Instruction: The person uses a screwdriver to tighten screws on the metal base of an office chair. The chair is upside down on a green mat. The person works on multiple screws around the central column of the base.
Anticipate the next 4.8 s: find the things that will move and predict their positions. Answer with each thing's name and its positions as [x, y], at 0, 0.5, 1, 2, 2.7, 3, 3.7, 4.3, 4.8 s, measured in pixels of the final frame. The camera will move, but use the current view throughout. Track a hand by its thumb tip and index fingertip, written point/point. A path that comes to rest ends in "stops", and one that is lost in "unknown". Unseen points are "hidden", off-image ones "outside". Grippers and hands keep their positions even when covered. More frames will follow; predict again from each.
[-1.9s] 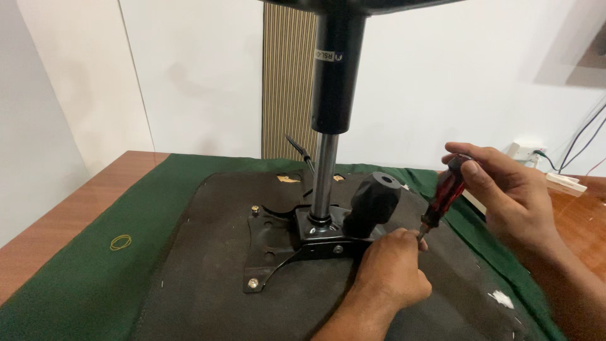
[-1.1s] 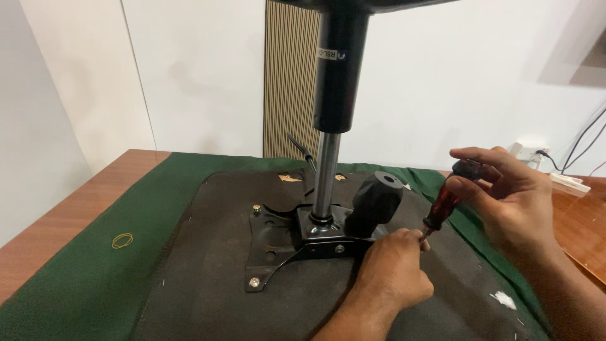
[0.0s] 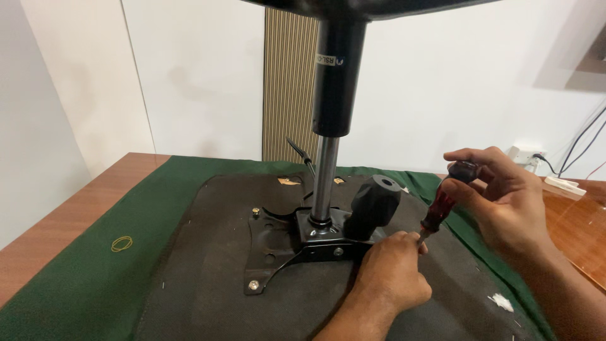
left hand: [409, 278]/[418, 255] [411, 277]/[417, 252] [412, 276]/[418, 252] [415, 265]/[411, 232] [411, 270]/[411, 250] [412, 268]/[412, 247] [415, 270]/[414, 250] [412, 276]/[412, 253] [412, 267]/[414, 247]
right hand: [446, 188]/[448, 165] [453, 188]/[443, 153] [445, 190]/[445, 164] [462, 181]/[449, 149] [469, 184]/[457, 157] [457, 191]/[448, 158] [471, 176]/[451, 151] [452, 178]/[456, 166] [470, 188]/[450, 155]

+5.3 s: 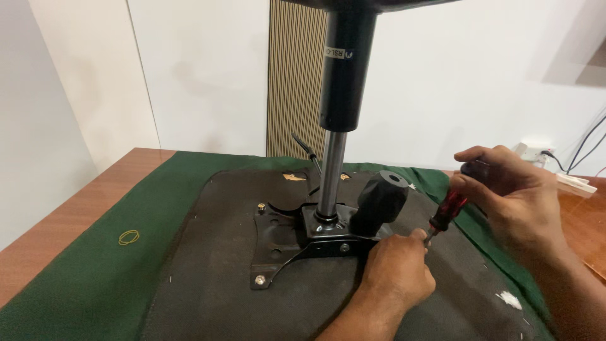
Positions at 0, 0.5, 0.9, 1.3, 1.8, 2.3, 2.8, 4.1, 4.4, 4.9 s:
right hand: [459, 182]/[459, 165] [473, 188]/[447, 156] [464, 180]/[467, 160] [469, 182]/[461, 143] [453, 188]/[458, 159] [472, 181]/[460, 160] [456, 182]/[463, 163] [484, 173]/[462, 150] [475, 173]/[462, 155] [457, 171]/[460, 166]

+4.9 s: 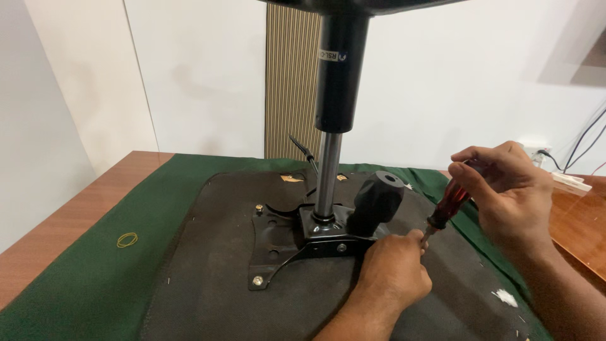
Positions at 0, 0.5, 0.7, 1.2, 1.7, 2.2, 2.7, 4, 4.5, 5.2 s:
right hand: [453, 170]/[457, 165] [480, 164]/[457, 152] [472, 166]/[461, 160] [480, 173]/[453, 152] [464, 169]/[457, 152] [455, 175]/[455, 160] [467, 178]/[457, 147] [465, 177]/[463, 155] [472, 173]/[461, 153] [461, 180]/[458, 158]

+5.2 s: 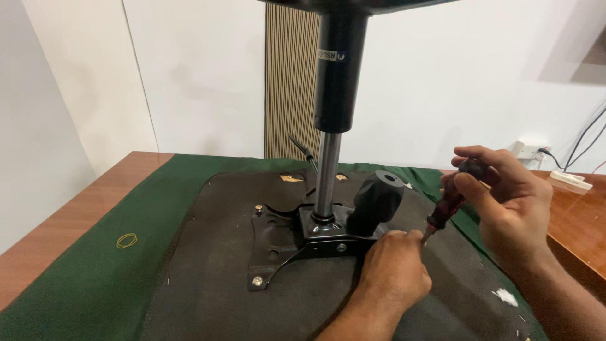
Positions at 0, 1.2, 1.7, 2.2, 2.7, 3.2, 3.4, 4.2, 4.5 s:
red-handled screwdriver: [450, 203] [455, 206] [449, 201] [456, 209] [450, 204] [460, 210] [456, 205] [456, 208] [449, 200]
left hand: [415, 263]/[415, 248] [415, 262]/[410, 258] [411, 263]/[407, 261] [413, 268]/[408, 258] [413, 261]/[409, 257] [414, 266]/[410, 257] [414, 263]/[409, 253] stops
right hand: [461, 179]/[458, 157] [458, 182]/[466, 160] [463, 193]/[457, 156] [459, 187]/[469, 167] [465, 189]/[460, 159] [463, 188]/[474, 163] [473, 193]/[470, 154] [462, 189]/[470, 159] [463, 194]/[459, 150]

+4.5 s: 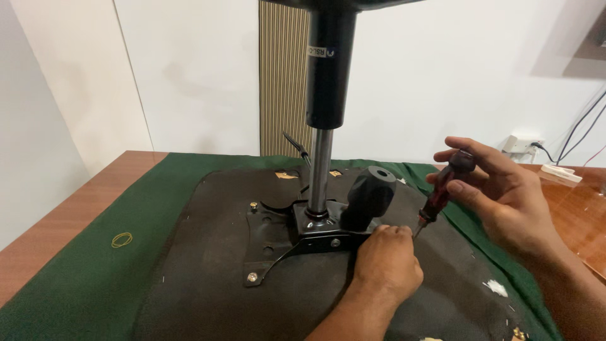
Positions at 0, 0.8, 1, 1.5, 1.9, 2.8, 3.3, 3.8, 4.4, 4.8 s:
red-handled screwdriver: [440, 194] [445, 197] [445, 200] [454, 204] [454, 204] [438, 220] [374, 227] [328, 225] [274, 224] [263, 213]
left hand: [410, 257]/[404, 245] [408, 261]/[402, 241] [405, 264]/[401, 239] [409, 262]/[405, 245] [410, 261]/[408, 243] [349, 252]/[359, 241] [229, 246]/[227, 255] [228, 261]/[239, 259] [230, 275]/[249, 261] [241, 279]/[244, 262]
right hand: [454, 188]/[450, 144] [456, 194]/[455, 145] [457, 198]/[457, 153] [457, 196]/[470, 160] [474, 193]/[472, 153] [446, 215]/[466, 171] [385, 218]/[404, 169] [337, 216]/[351, 165] [278, 218]/[283, 159] [275, 198]/[269, 139]

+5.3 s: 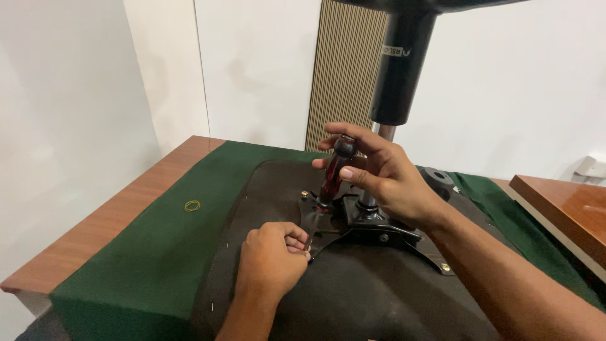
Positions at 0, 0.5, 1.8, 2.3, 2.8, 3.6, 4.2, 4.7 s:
red-handled screwdriver: [330, 185] [335, 187] [348, 189] [347, 191] [347, 187] [346, 187] [346, 190] [349, 186]
left hand: [303, 256]/[305, 244] [304, 252]/[313, 245] [318, 236]/[316, 215] stops
right hand: [342, 174]/[328, 129] [331, 174]/[335, 135] [357, 179]/[356, 136] [349, 180]/[353, 142] [359, 176]/[352, 134] [356, 184]/[350, 134] [342, 182]/[349, 141] [354, 187]/[355, 135]

